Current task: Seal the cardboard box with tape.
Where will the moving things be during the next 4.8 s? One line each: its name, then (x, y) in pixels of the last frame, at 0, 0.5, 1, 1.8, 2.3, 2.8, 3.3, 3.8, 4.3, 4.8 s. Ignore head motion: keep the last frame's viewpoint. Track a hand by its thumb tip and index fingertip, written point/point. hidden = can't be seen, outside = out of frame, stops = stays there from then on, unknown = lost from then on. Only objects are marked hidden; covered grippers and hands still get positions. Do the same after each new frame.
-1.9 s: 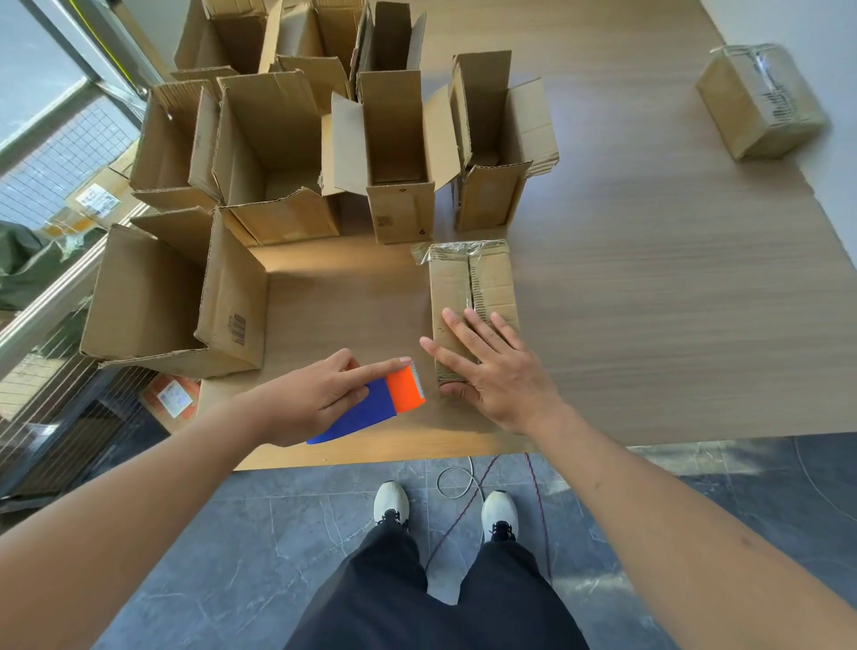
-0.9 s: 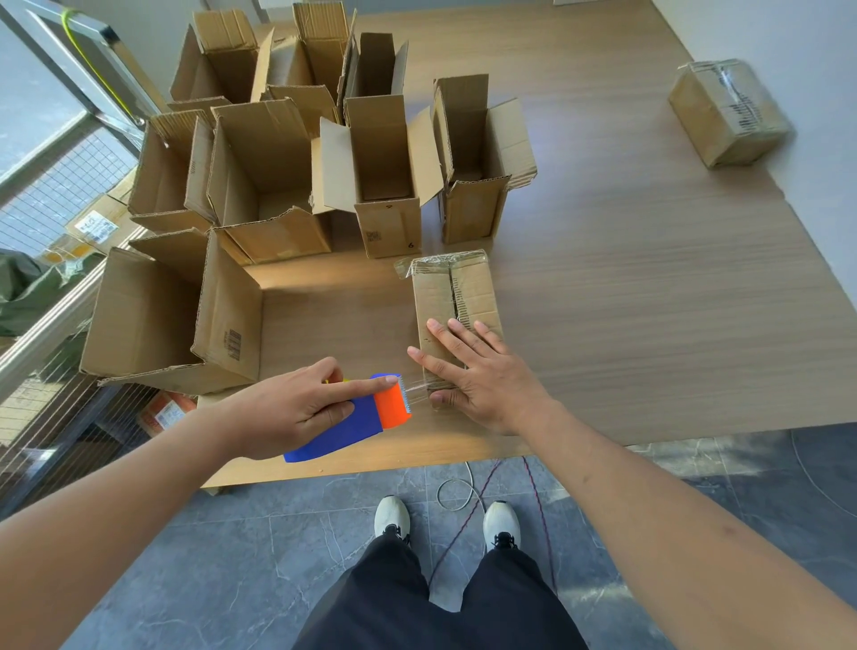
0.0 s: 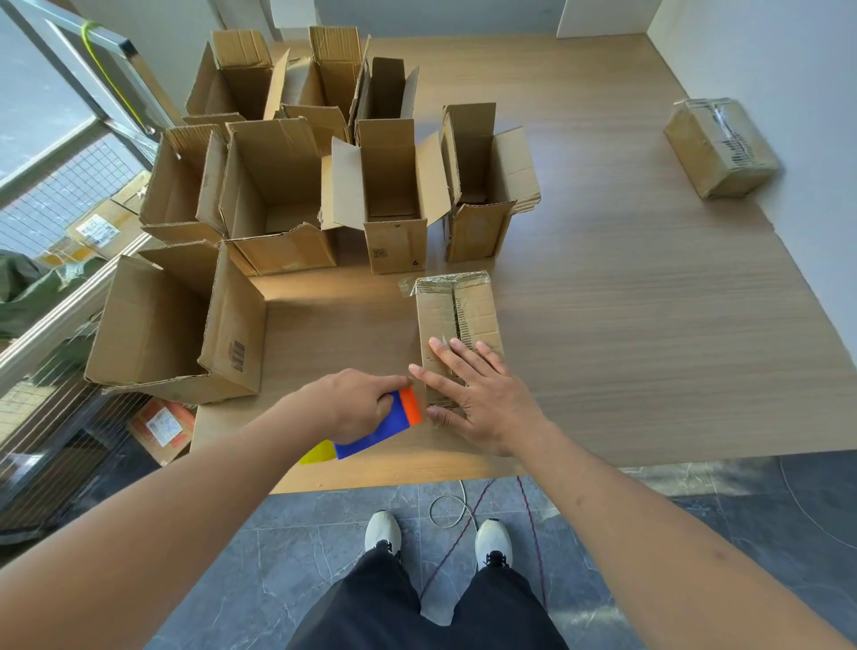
blue and orange tape dispenser: (364, 426) (349, 399) (353, 394) (331, 407) stops
small cardboard box with white shipping label: (459, 340) (459, 335) (461, 340) (466, 344) (469, 343) (477, 338) (475, 336) (471, 329) (486, 339) (489, 342)
left hand: (390, 390)/(411, 376) (366, 402)/(376, 357) (363, 404)/(342, 360) (453, 413)/(439, 363) (446, 417)/(444, 359) (466, 423)/(460, 359) (456, 420)/(453, 368) (436, 361)/(459, 343) (415, 345)/(433, 331) (435, 387)/(440, 355)
right hand: (429, 406)/(416, 361) (423, 397)/(418, 348) (428, 390)/(433, 343) (492, 404)/(476, 386) (497, 408)/(512, 365) (524, 377)/(535, 356) (510, 378)/(535, 344) (466, 411)/(498, 345) (530, 407)/(504, 332) (550, 385)/(513, 330)

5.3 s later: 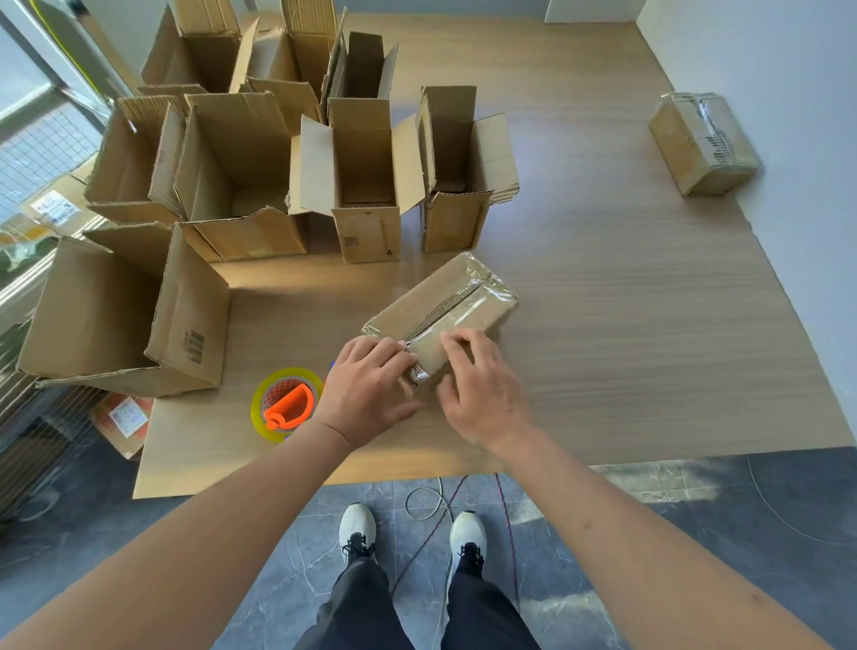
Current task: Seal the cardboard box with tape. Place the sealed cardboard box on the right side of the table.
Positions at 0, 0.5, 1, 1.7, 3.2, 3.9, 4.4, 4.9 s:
small cardboard box with white shipping label: (442, 316) (423, 315) (426, 326) (422, 332) (413, 325) (462, 312) outside outside
left hand: (416, 407)/(408, 362) (382, 381)/(408, 364) (418, 402)/(419, 383) (417, 404)/(420, 387) (365, 372)/(391, 326) (394, 259)/(396, 208) (744, 198)/(730, 134) outside
right hand: (445, 378)/(448, 331) (414, 392)/(435, 340) (473, 386)/(454, 332) (465, 396)/(473, 343) (394, 364)/(431, 293) (423, 310)/(491, 244) (787, 275)/outside outside

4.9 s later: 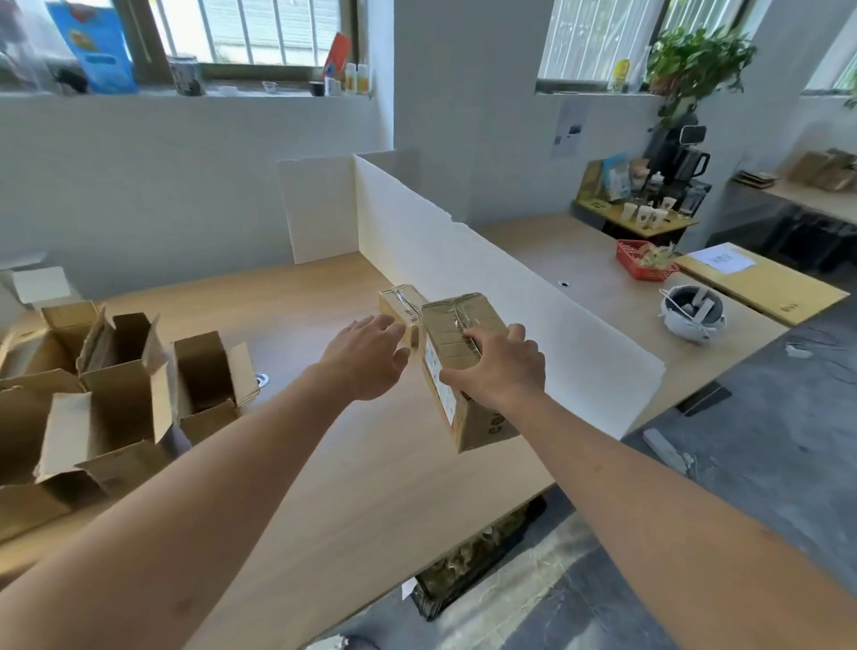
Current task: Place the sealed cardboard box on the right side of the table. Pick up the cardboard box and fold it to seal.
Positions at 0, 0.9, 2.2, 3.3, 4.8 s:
small cardboard box with white shipping label: (470, 371) (458, 359) (448, 343) stops
left hand: (407, 347)/(399, 331) (418, 337)/(410, 331) (407, 345)/(400, 338) (235, 431)/(212, 424) outside
right hand: (441, 372)/(467, 330) (446, 349)/(459, 327) (429, 338)/(434, 325) (249, 408)/(259, 418) outside

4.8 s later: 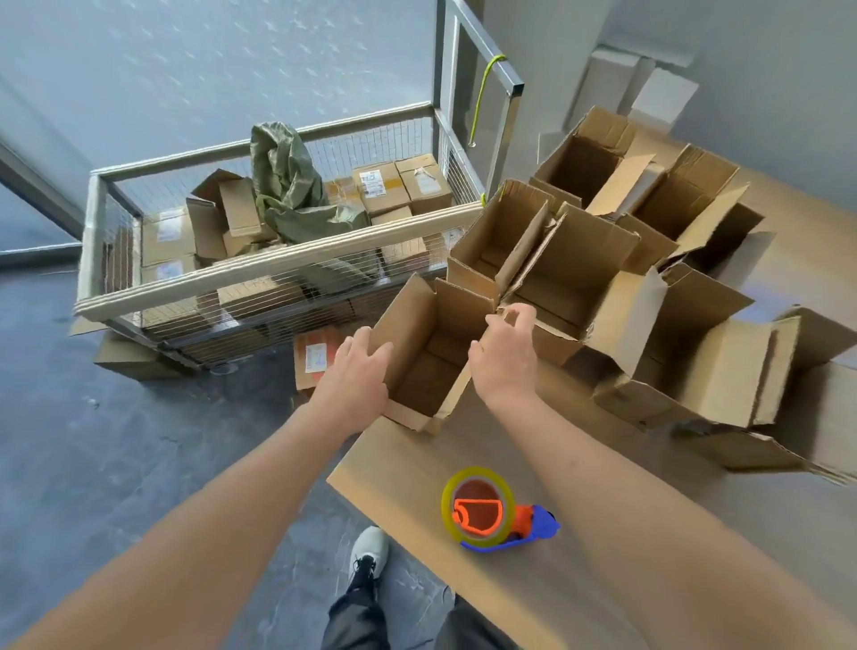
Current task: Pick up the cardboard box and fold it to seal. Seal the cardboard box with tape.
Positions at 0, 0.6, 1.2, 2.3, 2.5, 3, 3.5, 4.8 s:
blue and orange tape dispenser: (495, 515) (495, 515) (495, 515) (495, 515) (495, 515) (495, 515) (495, 515) (564, 506)
brown cardboard box with printed mark: (428, 351) (401, 361) (416, 381) (752, 608) (715, 594) (717, 590) (686, 576) (632, 547)
left hand: (380, 381)/(387, 345) (365, 350)/(371, 291) (354, 361)/(342, 293) (672, 539)/(659, 494) (651, 561)/(645, 513) (680, 587)/(646, 511) (674, 582)/(610, 460) (557, 532)/(581, 463)
right hand: (480, 342)/(491, 325) (459, 377)/(505, 344) (500, 390)/(509, 380) (815, 640)/(796, 610) (770, 634)/(768, 602) (795, 600)/(813, 591) (698, 569)/(721, 562) (671, 587)/(671, 543)

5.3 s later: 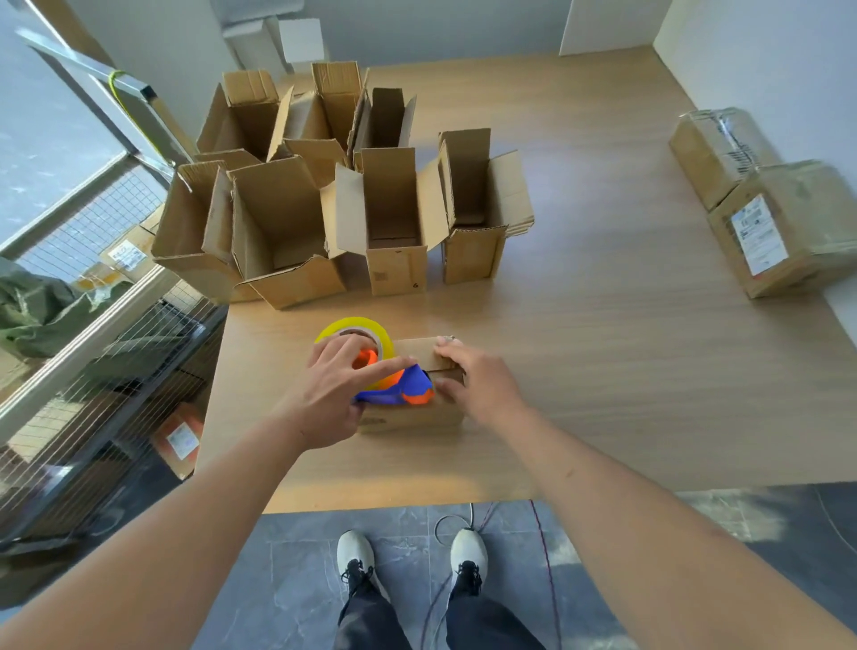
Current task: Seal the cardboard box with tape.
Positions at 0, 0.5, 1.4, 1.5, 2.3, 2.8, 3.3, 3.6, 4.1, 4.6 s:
left hand: (356, 403)/(408, 355) (348, 407)/(400, 356) (348, 406)/(398, 354) (348, 406)/(398, 354) (359, 405)/(396, 346) (362, 412)/(392, 351) (364, 409)/(394, 350) (367, 403)/(395, 347) (364, 409)/(398, 350) (376, 399)/(403, 345)
right hand: (441, 384)/(437, 346) (435, 372)/(418, 362) (428, 366)/(412, 364) (430, 365)/(415, 364) (419, 349)/(414, 336) (439, 365)/(430, 368) (492, 373)/(487, 377) (485, 373)/(481, 376) (463, 370)/(471, 356) (454, 355)/(448, 329)

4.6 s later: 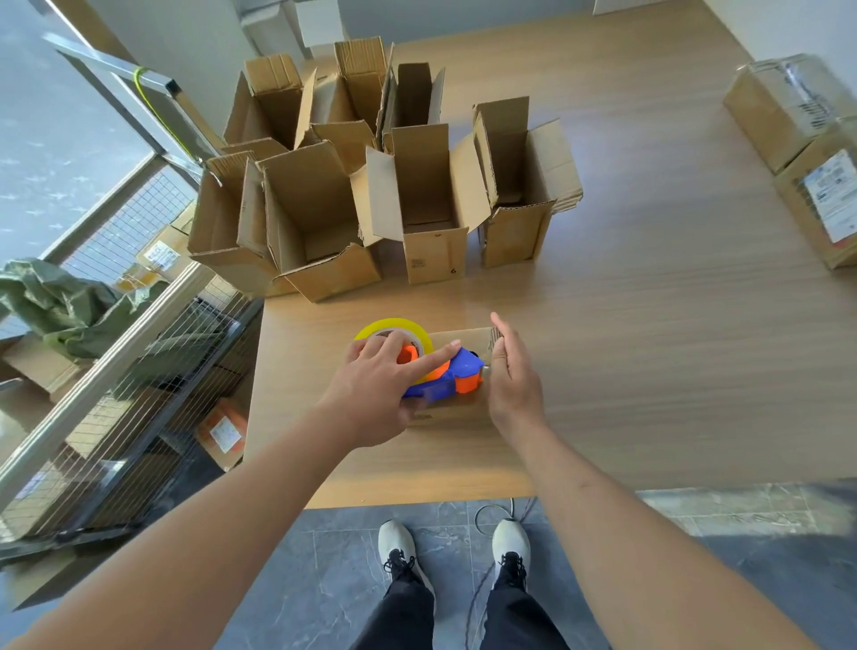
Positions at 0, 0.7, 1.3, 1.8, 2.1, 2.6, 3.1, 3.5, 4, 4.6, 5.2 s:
blue and orange tape dispenser: (420, 365) (311, 393) (290, 413) (278, 424) (270, 405) (271, 411) (307, 443) (300, 467) (300, 464) (294, 467) (306, 466)
brown cardboard box with printed mark: (453, 378) (429, 380) (422, 381) (405, 383) (416, 384) (381, 381) (392, 380) stops
left hand: (424, 392)/(452, 334) (308, 396)/(349, 360) (294, 410)/(320, 374) (288, 407)/(314, 382) (273, 409)/(287, 351) (269, 439)/(287, 388) (296, 470)/(326, 421) (290, 492)/(325, 448) (289, 487)/(330, 446) (277, 486)/(322, 440) (295, 477)/(330, 417)
right hand: (503, 343)/(495, 315) (490, 332)/(486, 324) (441, 356)/(470, 322) (340, 380)/(429, 318) (347, 405)/(405, 331) (367, 455)/(340, 378) (342, 438)/(345, 432) (336, 477)/(344, 460) (334, 474)/(349, 460) (350, 430)/(353, 433) (363, 422)/(366, 419)

